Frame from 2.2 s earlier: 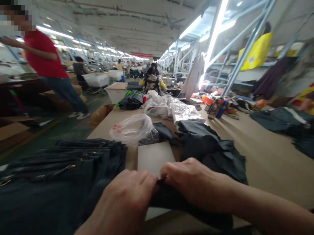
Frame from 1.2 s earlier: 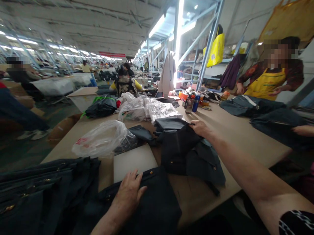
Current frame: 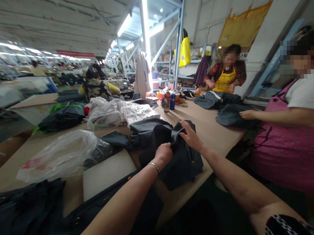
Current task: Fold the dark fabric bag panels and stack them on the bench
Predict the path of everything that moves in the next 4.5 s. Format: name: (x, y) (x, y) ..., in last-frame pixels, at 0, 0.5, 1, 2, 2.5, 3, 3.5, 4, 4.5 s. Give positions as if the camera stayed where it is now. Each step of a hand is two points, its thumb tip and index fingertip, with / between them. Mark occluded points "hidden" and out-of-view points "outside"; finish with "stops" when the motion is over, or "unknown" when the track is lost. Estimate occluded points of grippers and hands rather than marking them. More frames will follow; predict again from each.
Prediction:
dark fabric bag panel: (181, 153) (173, 157) (107, 227) outside outside outside outside hidden hidden
dark fabric bag panel: hidden hidden hidden (163, 157) (164, 154) (123, 187) outside outside (119, 217)
dark fabric bag panel: hidden hidden hidden hidden hidden hidden (153, 145) (153, 145) (161, 140)
left hand: (172, 150)/(172, 147) (160, 145)/(159, 144) (149, 183)/(150, 174) (105, 211)/(122, 199) (103, 218)/(124, 200) unknown
right hand: (183, 132)/(181, 125) (185, 152)/(187, 149) (170, 175)/(169, 169) (133, 179)/(135, 177) (167, 165)/(167, 166) (147, 166)/(137, 169) (133, 226)/(120, 215) (137, 183)/(142, 185) (167, 149)/(167, 149)

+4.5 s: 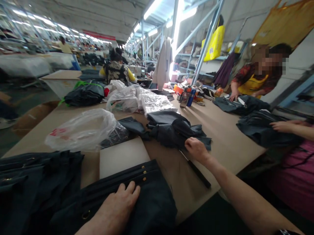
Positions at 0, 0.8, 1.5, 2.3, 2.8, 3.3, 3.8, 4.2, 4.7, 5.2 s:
dark fabric bag panel: (182, 135) (186, 139) outside (132, 216) (133, 180) (133, 180) (133, 180) (133, 180) (133, 180) hidden
dark fabric bag panel: hidden hidden (173, 130) (173, 130) (173, 130) (171, 129) (166, 159) (169, 156) (158, 174) (108, 233)
left hand: (123, 203)/(140, 187) (139, 186)/(144, 184) outside (116, 220)/(135, 196) (117, 187)/(130, 172) (115, 188)/(129, 173) (119, 186)/(130, 172) (121, 186)/(130, 172) (148, 205)/(157, 184) (101, 189)/(97, 195)
right hand: (184, 145)/(184, 146) (194, 121)/(188, 113) outside/(145, 232) (148, 178)/(152, 181) (172, 113)/(173, 108) (181, 125)/(178, 125) (181, 171)/(179, 172) (175, 143)/(174, 139) (178, 172)/(178, 177) (145, 169)/(151, 173)

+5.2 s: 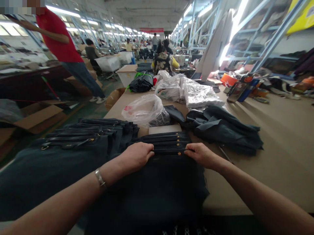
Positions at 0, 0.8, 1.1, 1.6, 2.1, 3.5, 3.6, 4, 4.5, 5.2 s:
dark fabric bag panel: (157, 183) (162, 171) (162, 171) (162, 171) (162, 171) hidden hidden hidden hidden hidden
dark fabric bag panel: (176, 115) (173, 113) (178, 109) (183, 135) (197, 134) (158, 187) (159, 185) (162, 177) (171, 173) (171, 173)
dark fabric bag panel: hidden hidden hidden hidden hidden (224, 126) (224, 126) (224, 126) (218, 126) (217, 147)
left hand: (153, 152)/(149, 155) (162, 162)/(169, 157) (166, 148)/(167, 150) (174, 135)/(174, 137) (180, 132)/(181, 134) (159, 156)/(155, 159) (158, 155)/(155, 156) (157, 150)/(157, 151) (158, 162)/(170, 157) (157, 162)/(170, 157)
right hand: (185, 151)/(189, 156) (177, 122)/(176, 118) (184, 104)/(180, 107) (184, 147)/(181, 146) (223, 141)/(215, 134) (183, 157)/(185, 160) (180, 155)/(184, 157) (177, 149)/(180, 152) (212, 123)/(211, 116) (230, 171)/(228, 173)

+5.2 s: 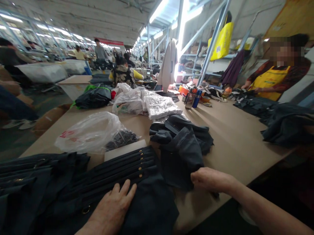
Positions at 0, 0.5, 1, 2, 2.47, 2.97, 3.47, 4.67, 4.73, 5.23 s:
dark fabric bag panel: (182, 157) (178, 148) (161, 168) (139, 218) (143, 213) (143, 213) (143, 213) hidden hidden hidden
dark fabric bag panel: hidden hidden hidden (183, 133) (182, 131) (192, 125) (156, 164) (144, 218) stops
left hand: (116, 202)/(135, 186) (117, 202)/(135, 185) (138, 200)/(146, 176) (118, 206)/(131, 197) (121, 210)/(139, 195) (122, 213)/(135, 201) unknown
right hand: (194, 178)/(193, 180) (181, 145)/(177, 143) (182, 177)/(179, 180) (144, 181)/(151, 179) (179, 136)/(181, 135) (196, 117)/(193, 115) (175, 158)/(171, 154) (165, 155)/(162, 152) (175, 144)/(168, 139) (192, 121)/(193, 125)

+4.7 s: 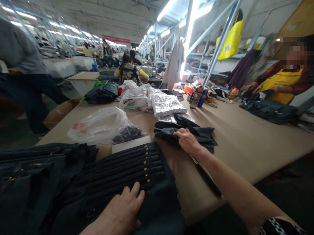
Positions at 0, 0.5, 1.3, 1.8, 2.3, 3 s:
dark fabric bag panel: (186, 136) (189, 133) (171, 159) (181, 147) hidden outside
left hand: (129, 221)/(144, 193) (128, 219)/(142, 196) (160, 156)/(159, 150) unknown
right hand: (179, 142)/(173, 137) (197, 119)/(197, 123) (185, 136)/(169, 138) (196, 135)/(192, 139) (185, 187)/(178, 169) (151, 186)/(157, 190)

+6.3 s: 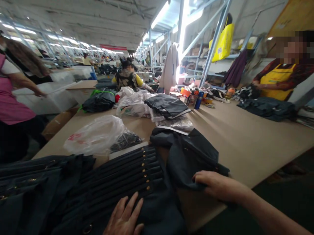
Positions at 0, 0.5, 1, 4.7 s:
dark fabric bag panel: (192, 160) (198, 173) (197, 170) hidden
left hand: (137, 221)/(143, 203) (137, 221)/(142, 202) (132, 225)/(144, 203) (86, 219)/(94, 212)
right hand: (210, 191)/(197, 186) (201, 160)/(201, 159) (206, 152)/(207, 153) (155, 225)/(133, 185)

